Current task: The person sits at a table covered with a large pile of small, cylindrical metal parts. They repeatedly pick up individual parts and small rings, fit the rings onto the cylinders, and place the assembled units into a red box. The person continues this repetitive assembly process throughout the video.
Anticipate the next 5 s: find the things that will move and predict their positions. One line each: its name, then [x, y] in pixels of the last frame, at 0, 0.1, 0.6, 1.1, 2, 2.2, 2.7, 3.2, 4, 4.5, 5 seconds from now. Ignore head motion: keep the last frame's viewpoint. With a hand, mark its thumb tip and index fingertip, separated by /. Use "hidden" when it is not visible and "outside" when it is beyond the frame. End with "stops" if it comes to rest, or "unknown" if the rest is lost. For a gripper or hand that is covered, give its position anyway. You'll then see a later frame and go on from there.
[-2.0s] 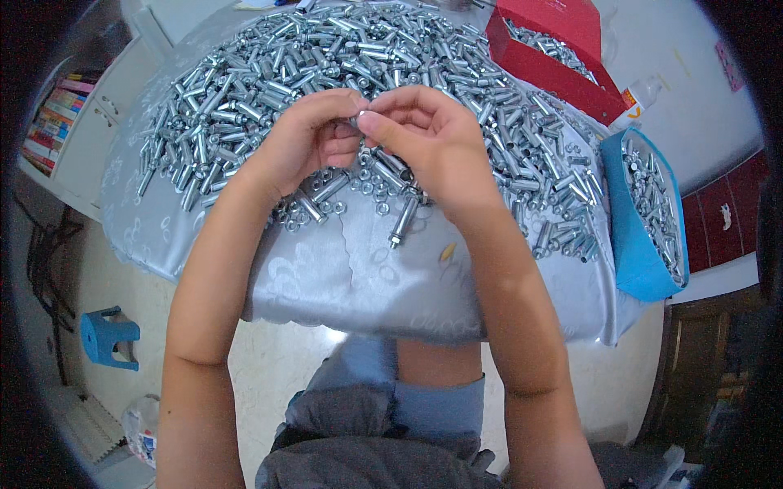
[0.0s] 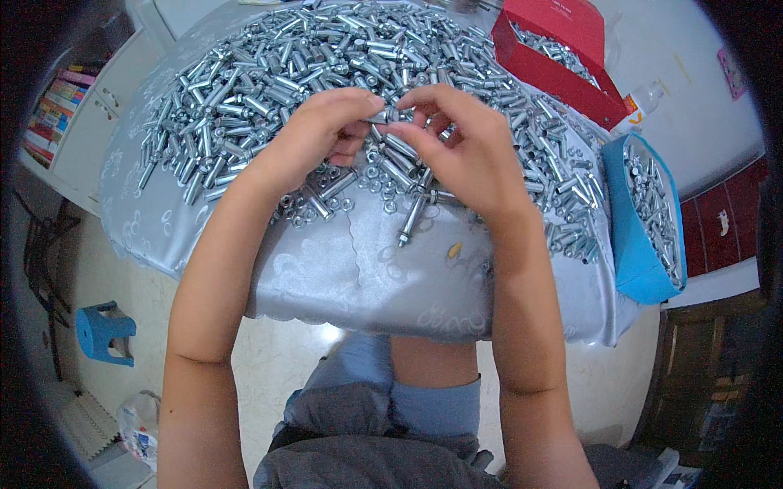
silver metal sleeve: hidden hidden hidden hidden hidden hidden hidden hidden [513, 143] [526, 125] [524, 122]
left hand: [376, 102]/[359, 121] [379, 106]/[362, 124] [372, 104]/[362, 124] [382, 103]/[383, 117] [309, 26]/[371, 51] [301, 37]/[353, 63] [292, 43]/[336, 66] [325, 65]/[332, 72] [338, 91]/[344, 79] [306, 126]/[337, 103] [319, 103]/[333, 83]
right hand: [396, 135]/[413, 112] [397, 138]/[414, 120] [384, 141]/[405, 125] [395, 109]/[394, 138] [544, 79]/[544, 107] [544, 80]/[543, 106] [543, 87]/[544, 113] [573, 92]/[563, 106] [497, 145]/[508, 133] [523, 128]/[522, 118] [523, 125]/[522, 115]

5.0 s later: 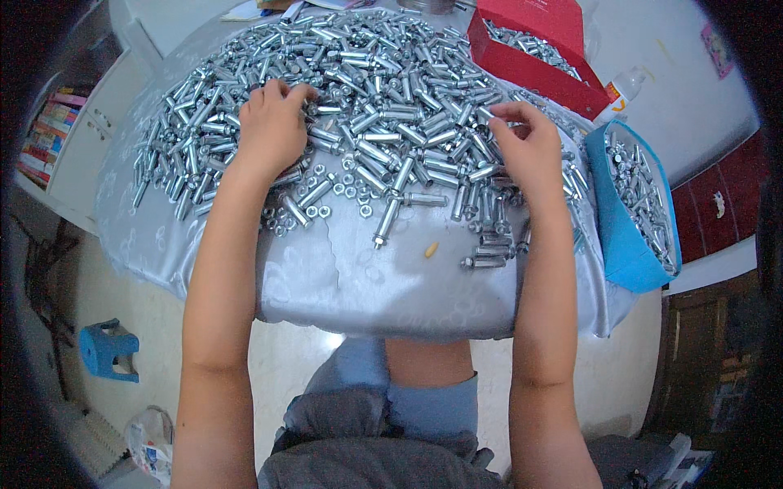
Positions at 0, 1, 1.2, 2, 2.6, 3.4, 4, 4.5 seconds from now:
left hand: [299, 116]/[310, 95] [206, 232]/[199, 217] [215, 236]/[213, 221] [223, 214]/[228, 185] [221, 196]/[228, 187] [253, 155]/[261, 143] [259, 127]/[257, 118] [262, 109]/[268, 98]

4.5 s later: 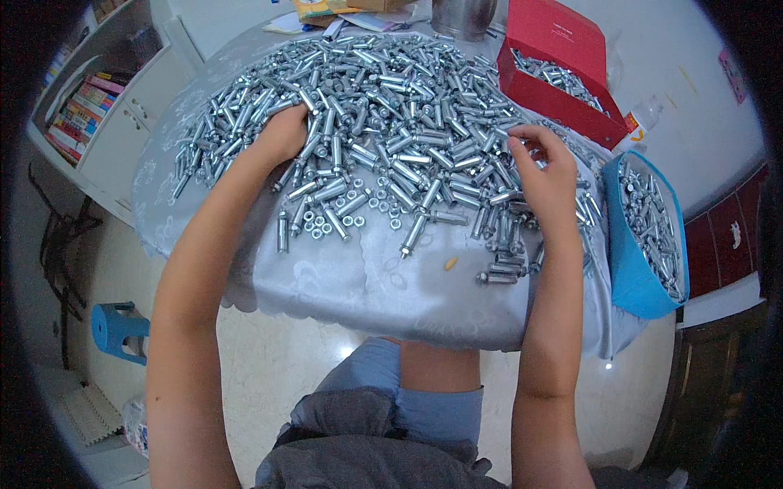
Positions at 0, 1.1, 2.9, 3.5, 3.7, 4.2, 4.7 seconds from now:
left hand: [303, 121]/[309, 111] [328, 79]/[327, 78] [307, 74]/[311, 59] [423, 94]/[411, 62] [392, 86]/[382, 58] [318, 78]/[316, 66] [402, 80]/[400, 71]

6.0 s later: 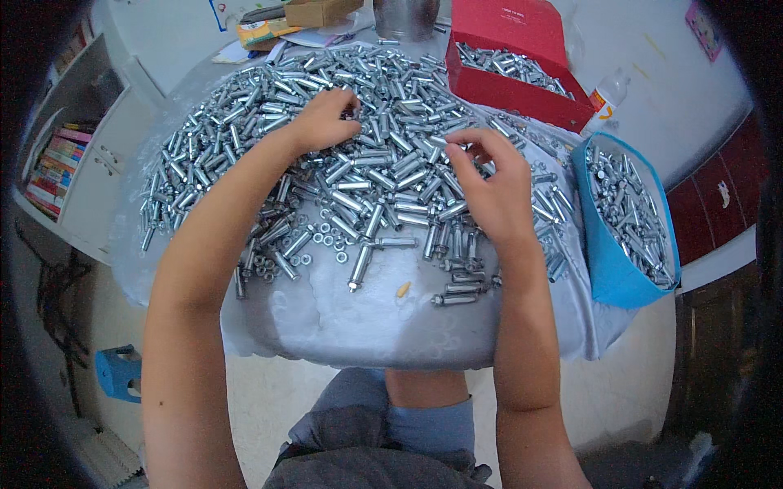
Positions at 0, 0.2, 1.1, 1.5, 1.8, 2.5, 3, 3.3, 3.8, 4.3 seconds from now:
silver metal sleeve: [450, 143] [449, 143] [439, 146] [422, 150] [404, 162] [393, 167] [352, 185] [341, 181] hidden hidden
silver threaded bolt: hidden hidden [306, 124] [323, 161] [351, 180] [345, 175] hidden hidden hidden hidden
left hand: [353, 123]/[349, 106] [342, 129]/[331, 109] [307, 133]/[307, 121] [342, 150]/[339, 143] [371, 179]/[370, 182] [359, 170]/[357, 188] [367, 169]/[373, 188] [371, 181]/[371, 173] [324, 133]/[334, 151] [259, 109]/[275, 118]
right hand: [457, 151]/[456, 140] [457, 152]/[455, 141] [440, 152]/[440, 143] [429, 157]/[430, 138] [415, 172]/[415, 148] [404, 175]/[403, 157] [371, 209]/[369, 187] [360, 214]/[376, 149] [452, 152]/[463, 136] [484, 159]/[517, 141]

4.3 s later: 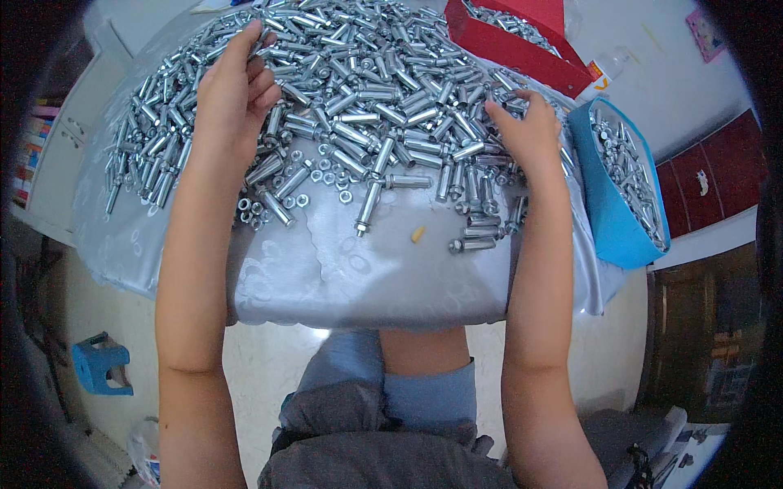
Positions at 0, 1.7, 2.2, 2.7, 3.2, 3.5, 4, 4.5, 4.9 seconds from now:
silver metal sleeve: hidden hidden hidden hidden hidden hidden [338, 100] [372, 81] hidden
handful of silver expansion bolts: hidden [477, 96] [545, 126] outside hidden hidden hidden hidden hidden
left hand: [260, 28]/[274, 42] [314, 53]/[321, 72] [311, 55]/[320, 74] [297, 54]/[309, 70] [301, 57]/[314, 73] [305, 57]/[316, 73] [372, 93]/[361, 96] [412, 70]/[402, 82] [399, 72]/[402, 95]
right hand: [491, 108]/[523, 95] [476, 109]/[490, 97] [541, 100]/[528, 97] outside [479, 59]/[470, 63] [531, 93]/[529, 88] [557, 116]/[553, 111] [500, 138]/[523, 119] [492, 138]/[502, 118]

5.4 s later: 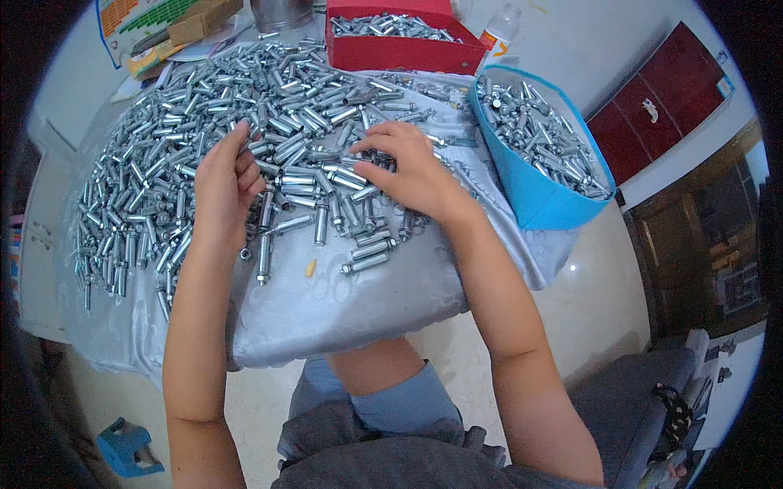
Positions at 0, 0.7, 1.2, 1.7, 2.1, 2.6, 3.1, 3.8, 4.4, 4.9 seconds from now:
small metal ring: hidden hidden hidden hidden hidden hidden hidden [378, 98] [324, 149] [313, 153]
left hand: [240, 126]/[254, 140] [249, 130]/[254, 150] [259, 132]/[258, 153] [262, 135]/[269, 151] [268, 140]/[276, 152] [270, 132]/[277, 148] [264, 128]/[273, 142] [253, 123]/[264, 139] [284, 138]/[288, 161] [294, 146]/[292, 170]
right hand: [361, 172]/[360, 153] [333, 195]/[332, 179] [337, 188]/[337, 174] [401, 74]/[419, 73] [390, 74]/[417, 68] [407, 73]/[419, 73] [417, 70]/[415, 70] [375, 104]/[378, 110] [329, 144]/[325, 143] [320, 153]/[319, 167]

